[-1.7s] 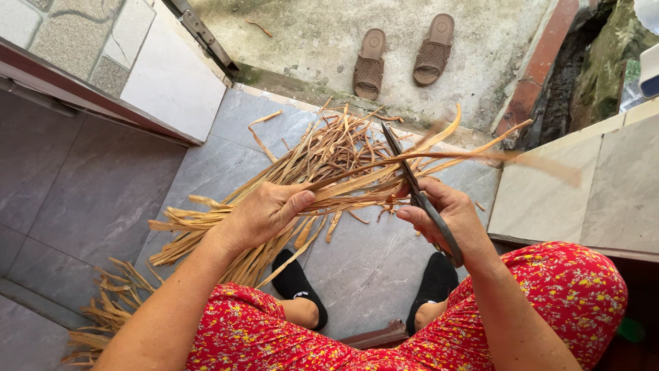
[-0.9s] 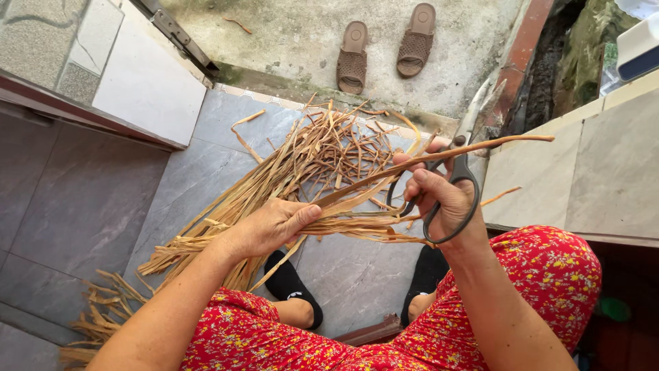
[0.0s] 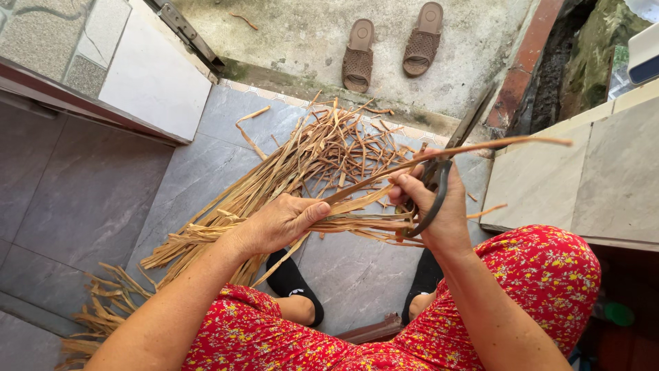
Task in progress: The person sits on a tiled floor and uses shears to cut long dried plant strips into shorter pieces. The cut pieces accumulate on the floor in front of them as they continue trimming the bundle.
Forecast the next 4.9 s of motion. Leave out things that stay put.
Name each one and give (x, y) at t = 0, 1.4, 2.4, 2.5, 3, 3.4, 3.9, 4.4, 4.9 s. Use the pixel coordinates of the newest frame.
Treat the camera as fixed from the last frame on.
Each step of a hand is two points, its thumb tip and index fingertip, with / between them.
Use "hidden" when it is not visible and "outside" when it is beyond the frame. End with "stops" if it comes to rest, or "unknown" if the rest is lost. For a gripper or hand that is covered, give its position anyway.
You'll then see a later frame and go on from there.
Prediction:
black metal shears: (440, 165) (395, 191) (398, 191) (396, 194) (392, 196) (394, 196) (409, 186) (442, 175) (426, 183)
bundle of dried plant strips: (319, 209) (280, 189) (278, 188) (277, 186) (284, 192) (283, 192) (279, 194) (266, 186) (257, 198)
left hand: (324, 206)/(328, 219) (298, 183)/(291, 194) (287, 178)/(280, 201) (286, 177)/(277, 199) (295, 189)/(289, 203) (293, 187)/(284, 205) (289, 189)/(284, 206) (282, 196)/(288, 190) (262, 214)/(270, 208)
right hand: (406, 176)/(420, 156) (399, 197)/(376, 190) (400, 195)/(379, 202) (402, 196)/(377, 206) (404, 196)/(372, 209) (391, 202)/(378, 208) (400, 191)/(389, 181) (424, 183)/(416, 172) (417, 183)/(404, 175)

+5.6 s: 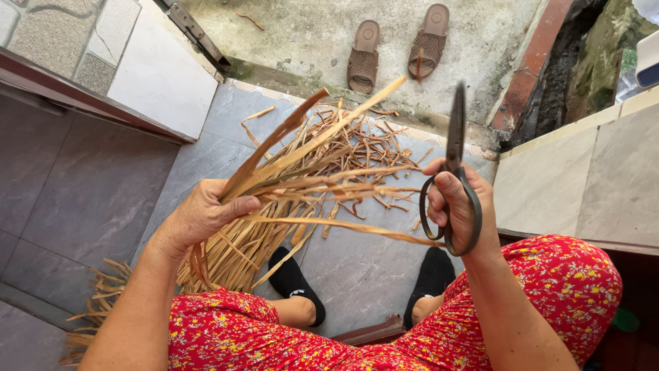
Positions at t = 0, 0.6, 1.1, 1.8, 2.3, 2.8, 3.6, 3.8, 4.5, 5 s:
black metal shears: (452, 175) (432, 191) (395, 211) (414, 198) (397, 203) (410, 194) (393, 199) (398, 199) (419, 185) (478, 181)
bundle of dried plant strips: (239, 191) (229, 180) (248, 183) (240, 173) (268, 181) (254, 176) (256, 177) (244, 174) (251, 184) (194, 150)
left hand: (256, 203)/(262, 199) (252, 181)/(255, 184) (273, 189)/(274, 177) (267, 169)/(266, 171) (293, 184)/(292, 167) (283, 174)/(282, 167) (280, 180)/(280, 173) (269, 173)/(268, 172) (280, 200)/(279, 181) (223, 143)/(222, 150)
right hand: (442, 174)/(431, 171) (411, 202)/(408, 185) (382, 222)/(373, 211) (395, 211)/(393, 194) (380, 209)/(376, 202) (396, 201)/(389, 197) (401, 196)/(375, 210) (396, 198)/(377, 205) (414, 184)/(402, 186) (458, 184)/(459, 162)

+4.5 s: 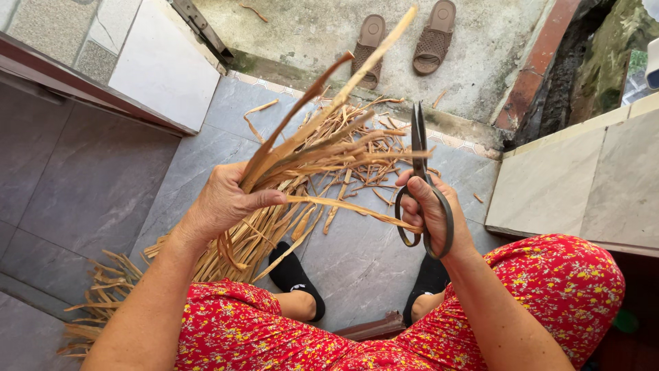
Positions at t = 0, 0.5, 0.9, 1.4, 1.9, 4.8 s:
black metal shears: (421, 180) (480, 176) (491, 172) (413, 182) (429, 176) hidden
bundle of dried plant strips: (252, 177) (195, 143) (179, 141) (209, 155) (214, 154) (202, 360)
left hand: (282, 194)/(281, 175) (225, 136)/(224, 143) (200, 126)/(201, 142) (238, 150)/(242, 156) (244, 157)/(240, 148) (227, 346)/outside
right hand: (416, 179)/(404, 182) (461, 179)/(461, 157) (465, 177)/(463, 158) (404, 185)/(394, 172) (411, 178)/(409, 171) unknown

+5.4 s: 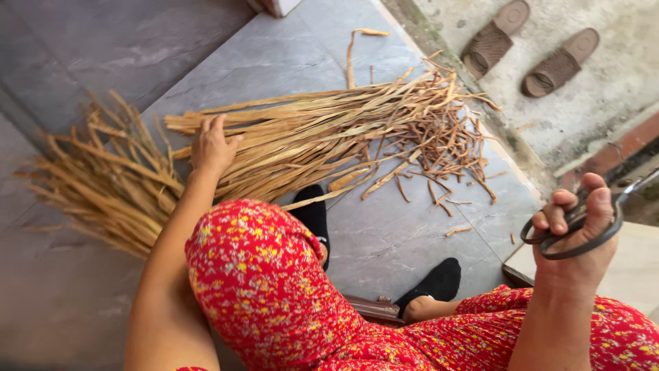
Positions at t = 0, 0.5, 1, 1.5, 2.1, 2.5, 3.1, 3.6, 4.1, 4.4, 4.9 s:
black metal shears: (592, 216) (581, 209) (572, 197) (572, 197) (578, 202) (572, 199) (560, 194) (569, 205) (531, 193) (563, 199) (512, 199)
bundle of dried plant strips: (293, 111) (293, 111) (280, 115) (283, 137) (273, 119) (283, 47) (548, 73) (542, 174) (507, 172) (533, 181) (504, 185)
left hand: (239, 140)/(222, 117) (281, 135)/(268, 98) (273, 124)/(271, 112) (283, 147)/(276, 138) (282, 137)/(283, 130) (304, 68)/(308, 49) (587, 96)/(580, 62) (511, 193)/(513, 177) (454, 209)/(444, 200) (416, 202)/(416, 200) (514, 218)/(503, 180)
right hand: (603, 196)/(590, 189) (573, 199)/(569, 187) (564, 190)/(558, 177) (567, 188)/(560, 174) (575, 191)/(566, 178) (566, 189)/(559, 178) (544, 189)/(545, 178) (545, 197)/(559, 170) (507, 187)/(532, 162) (540, 184)/(555, 163) (494, 187)/(504, 165)

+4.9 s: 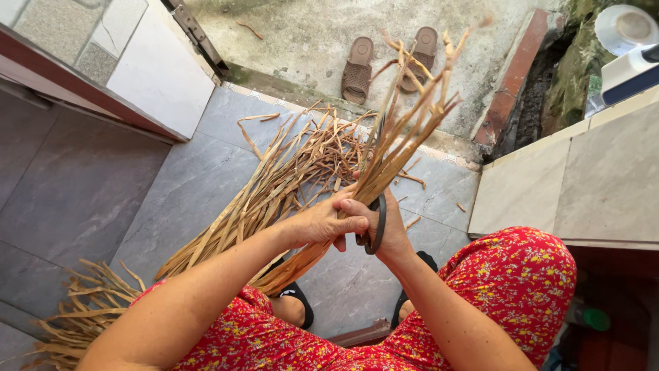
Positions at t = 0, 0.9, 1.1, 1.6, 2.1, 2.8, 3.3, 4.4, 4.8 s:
black metal shears: (375, 201) (424, 188) (391, 208) (383, 198) (394, 195) (383, 197) (382, 197) (393, 195) (404, 187)
bundle of dried plant strips: (360, 194) (293, 162) (286, 154) (286, 169) (298, 193) (290, 171) (290, 176) (280, 174) (282, 185)
left hand: (365, 221)/(368, 187) (294, 159)/(309, 177) (284, 153)/(300, 169) (295, 168)/(293, 176) (310, 199)/(305, 195) (295, 181)/(293, 167) (295, 186)/(296, 175) (280, 176)/(279, 186) (285, 193)/(283, 195)
right hand: (348, 201)/(358, 177) (422, 174)/(407, 172) (384, 194)/(374, 196) (360, 216)/(373, 180) (372, 209)/(380, 180) (381, 204)/(366, 200) (379, 203)/(365, 199) (382, 199)/(375, 192) (388, 194)/(386, 186)

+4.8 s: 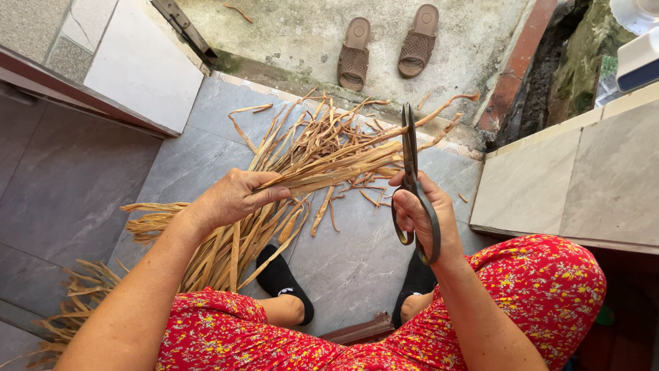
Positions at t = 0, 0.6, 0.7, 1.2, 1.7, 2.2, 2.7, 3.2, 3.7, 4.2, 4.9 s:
black metal shears: (413, 183) (421, 184) (419, 182) (428, 183) (406, 187) (414, 178) (420, 186) (382, 209) (395, 204) (381, 207) (377, 214)
bundle of dried plant strips: (280, 182) (266, 179) (266, 182) (247, 180) (238, 174) (245, 192) (241, 174) (249, 185) (260, 188) (267, 190) (274, 187)
left hand: (284, 192)/(282, 193) (268, 187)/(271, 191) (270, 190)/(276, 188) (266, 201)/(278, 185) (249, 198)/(262, 188) (252, 222)/(270, 211) (251, 194)/(266, 192) (259, 210)/(274, 207) (265, 206)/(282, 213) (273, 207)/(291, 218) (279, 199)/(298, 205)
right hand: (396, 192)/(392, 183) (404, 182)/(404, 170) (401, 183)/(401, 170) (412, 185)/(406, 180) (403, 185)/(386, 186) (423, 174)/(396, 178) (408, 193)/(398, 181) (366, 221)/(366, 207) (374, 217)/(378, 198) (364, 224)/(367, 210) (359, 232)/(363, 216)

